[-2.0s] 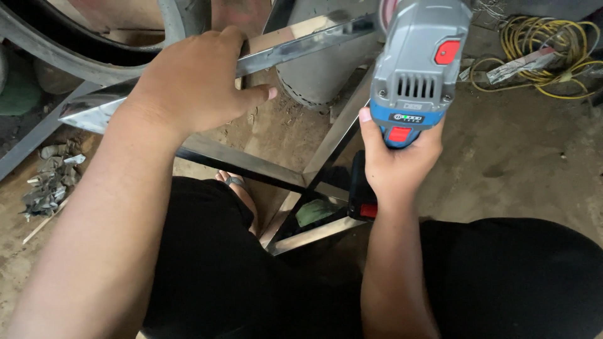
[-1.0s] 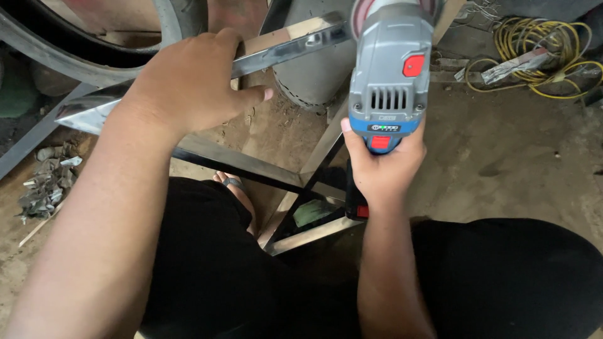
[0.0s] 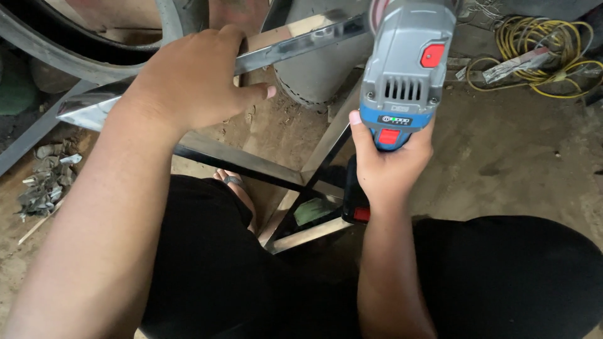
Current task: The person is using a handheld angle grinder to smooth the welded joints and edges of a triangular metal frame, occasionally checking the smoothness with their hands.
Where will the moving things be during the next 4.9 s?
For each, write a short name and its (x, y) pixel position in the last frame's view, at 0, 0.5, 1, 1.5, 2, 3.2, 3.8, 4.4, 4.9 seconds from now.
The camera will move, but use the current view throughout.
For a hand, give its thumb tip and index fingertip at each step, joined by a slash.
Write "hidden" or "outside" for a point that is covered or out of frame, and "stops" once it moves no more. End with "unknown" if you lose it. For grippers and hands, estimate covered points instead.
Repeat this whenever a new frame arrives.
blue and grey angle grinder: (401, 96) (408, 99) (399, 99) (390, 99) (379, 103) (364, 108) (336, 113) (324, 115) (344, 113)
left hand: (260, 92)/(231, 55) (250, 83)/(250, 21) (255, 85)/(251, 19) (258, 86)/(251, 20) (258, 86)/(247, 32) (260, 91)/(245, 37) (258, 95)/(236, 57) (257, 95)/(243, 51) (257, 95)/(244, 49)
right hand: (359, 118)/(401, 97) (366, 118)/(403, 101) (361, 119)/(401, 100) (353, 122)/(393, 98) (343, 126)/(387, 99) (329, 129)/(371, 106) (308, 144)/(347, 120) (298, 146)/(340, 113) (311, 139)/(350, 118)

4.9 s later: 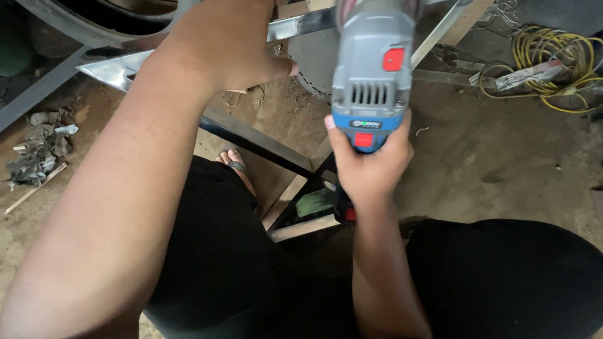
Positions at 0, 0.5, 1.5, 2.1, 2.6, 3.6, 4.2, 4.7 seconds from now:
blue and grey angle grinder: (369, 97) (380, 95) (354, 100) (354, 100) (371, 97) (364, 99) (390, 94) (404, 93)
left hand: (280, 73)/(270, 24) (280, 73)/(270, 23) (283, 70)/(268, 29) (283, 73)/(273, 25) (283, 73)/(270, 31) (284, 75)/(266, 35) (279, 77)/(268, 27) (279, 78)/(267, 21)
right hand: (333, 121)/(376, 102) (338, 114)/(383, 101) (323, 126)/(363, 103) (323, 127)/(367, 97) (335, 120)/(379, 93) (330, 123)/(372, 103) (353, 116)/(393, 94) (365, 115)/(407, 92)

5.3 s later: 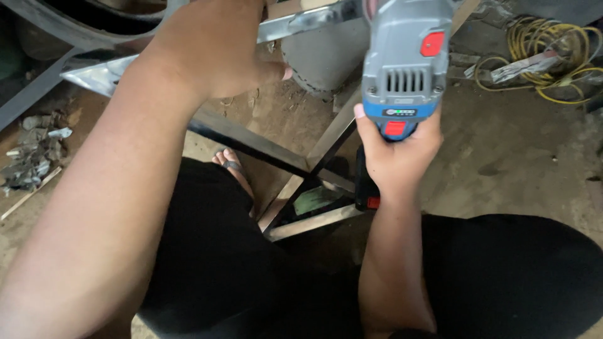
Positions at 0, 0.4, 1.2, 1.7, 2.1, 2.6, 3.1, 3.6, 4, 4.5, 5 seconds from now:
blue and grey angle grinder: (403, 88) (482, 83) (480, 120) (487, 138) (464, 114) (431, 93) (466, 94) (435, 94) (423, 96) (403, 94) (388, 95)
left hand: (273, 75)/(259, 15) (268, 72)/(250, 14) (259, 53)/(232, 23) (259, 45)/(236, 21) (263, 57)/(239, 26) (269, 61)/(244, 24) (260, 60)/(241, 35) (265, 63)/(242, 30) (268, 66)/(246, 29) stops
right hand: (364, 110)/(403, 89) (431, 85)/(469, 72) (481, 120)/(467, 107) (509, 155)/(480, 91) (448, 141)/(457, 92) (382, 131)/(409, 99) (404, 129)/(429, 99) (387, 131)/(417, 104) (381, 132)/(411, 104) (366, 133)/(396, 98) (357, 137)/(384, 101)

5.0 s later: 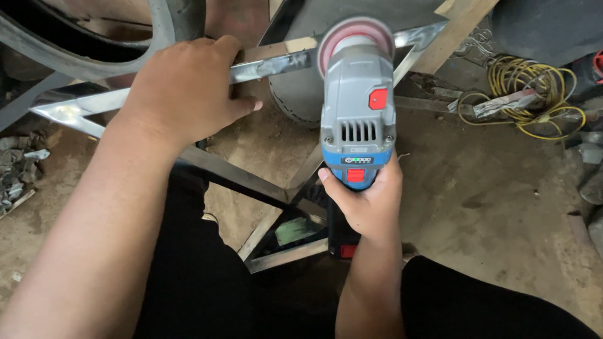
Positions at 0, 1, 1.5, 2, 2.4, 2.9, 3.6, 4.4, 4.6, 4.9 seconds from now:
blue and grey angle grinder: (357, 135) (381, 129) (355, 131) (418, 128) (424, 131) (400, 130) (398, 129) (365, 133) (376, 132) (349, 139)
right hand: (327, 173)/(352, 140) (345, 163)/(375, 133) (328, 168)/(358, 128) (373, 155)/(401, 138) (383, 156)/(413, 135) (361, 161)/(392, 135) (360, 161)/(390, 135) (334, 171)/(360, 138) (343, 168)/(372, 136) (325, 176)/(353, 138)

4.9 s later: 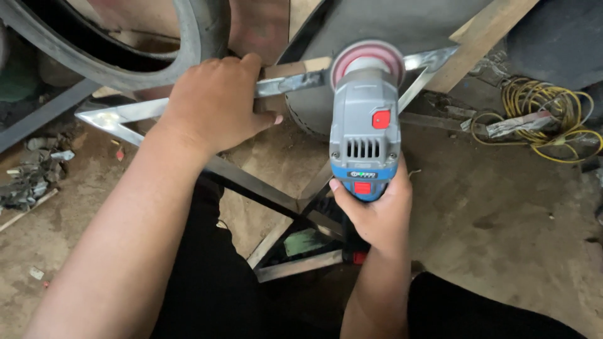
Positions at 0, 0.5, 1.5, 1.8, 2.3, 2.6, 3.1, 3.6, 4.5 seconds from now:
blue and grey angle grinder: (364, 151) (384, 146) (373, 143) (354, 144) (430, 139) (434, 145) (388, 144) (363, 146) (352, 146)
right hand: (338, 185)/(367, 149) (350, 177)/(383, 146) (343, 177)/(373, 144) (333, 180)/(364, 140) (387, 163)/(420, 144) (390, 170)/(424, 145) (358, 179)/(385, 149) (339, 180)/(368, 140) (333, 181)/(362, 140)

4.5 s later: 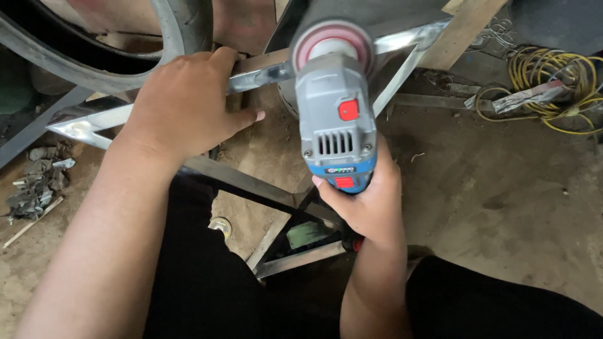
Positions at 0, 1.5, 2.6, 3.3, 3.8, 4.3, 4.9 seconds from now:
blue and grey angle grinder: (336, 141) (364, 131) (437, 121) (440, 120) (494, 116) (482, 133) (446, 121)
triangular metal frame: (296, 203) (295, 203) (299, 203) (300, 202) (302, 199) (307, 198) (308, 196)
left hand: (249, 114)/(221, 76) (249, 111)/(221, 75) (251, 112)/(223, 75) (253, 111)/(222, 73) (251, 111)/(225, 69) (249, 114)/(223, 67) (252, 112)/(225, 62)
right hand: (319, 178)/(346, 134) (337, 167)/(363, 133) (394, 147)/(427, 126) (396, 149)/(429, 127) (439, 137)/(475, 117) (477, 162)/(466, 123) (440, 143)/(438, 119)

